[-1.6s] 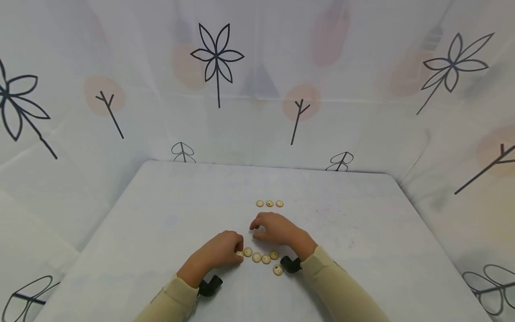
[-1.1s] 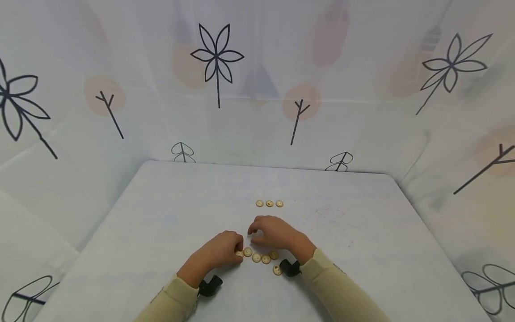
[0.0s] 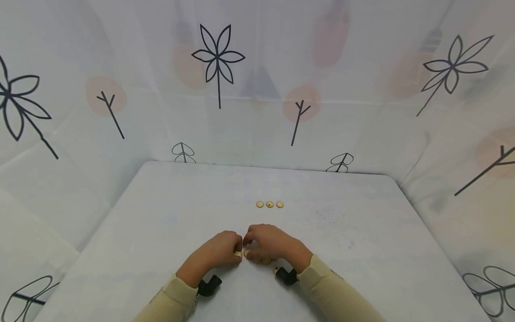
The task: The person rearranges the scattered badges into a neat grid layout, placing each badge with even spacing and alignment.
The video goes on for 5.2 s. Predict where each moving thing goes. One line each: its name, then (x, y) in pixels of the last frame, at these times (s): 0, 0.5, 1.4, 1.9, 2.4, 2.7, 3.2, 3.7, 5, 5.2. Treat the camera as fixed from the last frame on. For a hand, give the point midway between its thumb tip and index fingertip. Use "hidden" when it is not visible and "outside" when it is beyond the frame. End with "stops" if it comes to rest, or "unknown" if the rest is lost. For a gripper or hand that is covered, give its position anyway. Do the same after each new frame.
round gold badge: (246, 253) (247, 253) (247, 252) (247, 248) (248, 243) (249, 239) (252, 233) (256, 227) (258, 213) (258, 213)
right hand: (252, 252) (252, 256) (253, 254) (253, 250) (253, 244) (255, 241) (258, 236) (261, 229) (264, 215) (263, 214)

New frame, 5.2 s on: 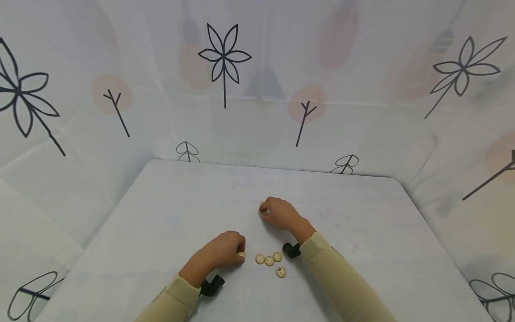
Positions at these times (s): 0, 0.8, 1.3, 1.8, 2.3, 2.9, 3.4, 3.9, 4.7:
right hand: (267, 215) (267, 215) (268, 215) (268, 216) (269, 218) (267, 225) (266, 232) (265, 239) (264, 251)

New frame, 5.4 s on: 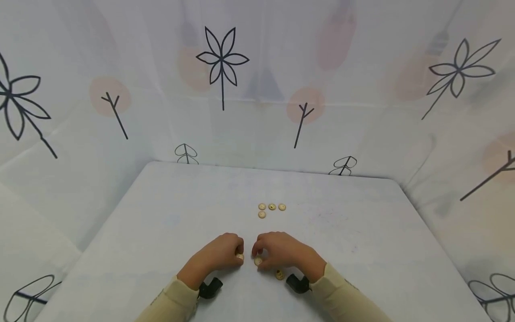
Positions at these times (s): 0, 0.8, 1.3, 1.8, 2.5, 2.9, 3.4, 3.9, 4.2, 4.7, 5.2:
round gold badge: (258, 261) (258, 260) (258, 257) (259, 252) (261, 244) (263, 239) (265, 233) (267, 225) (269, 223) (270, 219) (271, 217)
right hand: (263, 265) (264, 263) (265, 260) (265, 256) (267, 247) (270, 241) (271, 235) (274, 227) (275, 224) (276, 221) (277, 218)

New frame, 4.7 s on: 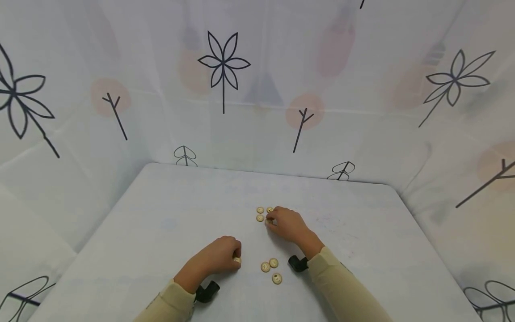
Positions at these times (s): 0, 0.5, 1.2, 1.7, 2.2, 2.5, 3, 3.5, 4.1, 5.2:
right hand: (274, 224) (276, 222) (276, 222) (276, 222) (277, 223) (278, 227) (279, 233) (280, 241) (282, 251) (281, 265)

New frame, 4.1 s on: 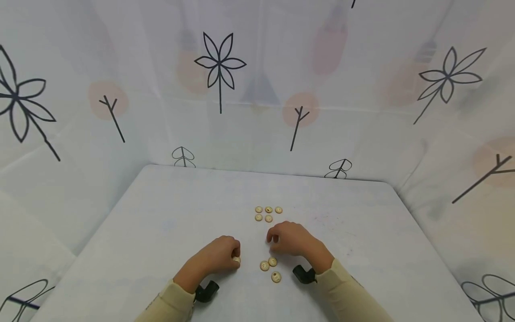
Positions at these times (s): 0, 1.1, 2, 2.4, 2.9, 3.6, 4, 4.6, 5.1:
round gold badge: (273, 261) (273, 261) (272, 259) (272, 258) (272, 255) (272, 245) (273, 239) (274, 230) (276, 225)
right hand: (277, 248) (277, 262) (279, 261) (279, 261) (279, 258) (278, 248) (279, 242) (281, 233) (282, 228)

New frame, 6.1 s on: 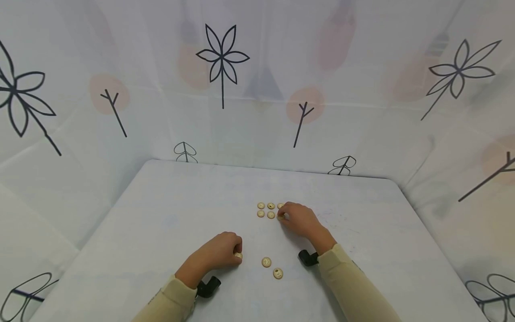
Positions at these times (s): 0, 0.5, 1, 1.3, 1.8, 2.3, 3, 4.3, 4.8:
right hand: (286, 220) (287, 219) (288, 219) (288, 219) (287, 219) (288, 222) (284, 229) (277, 244) (275, 251)

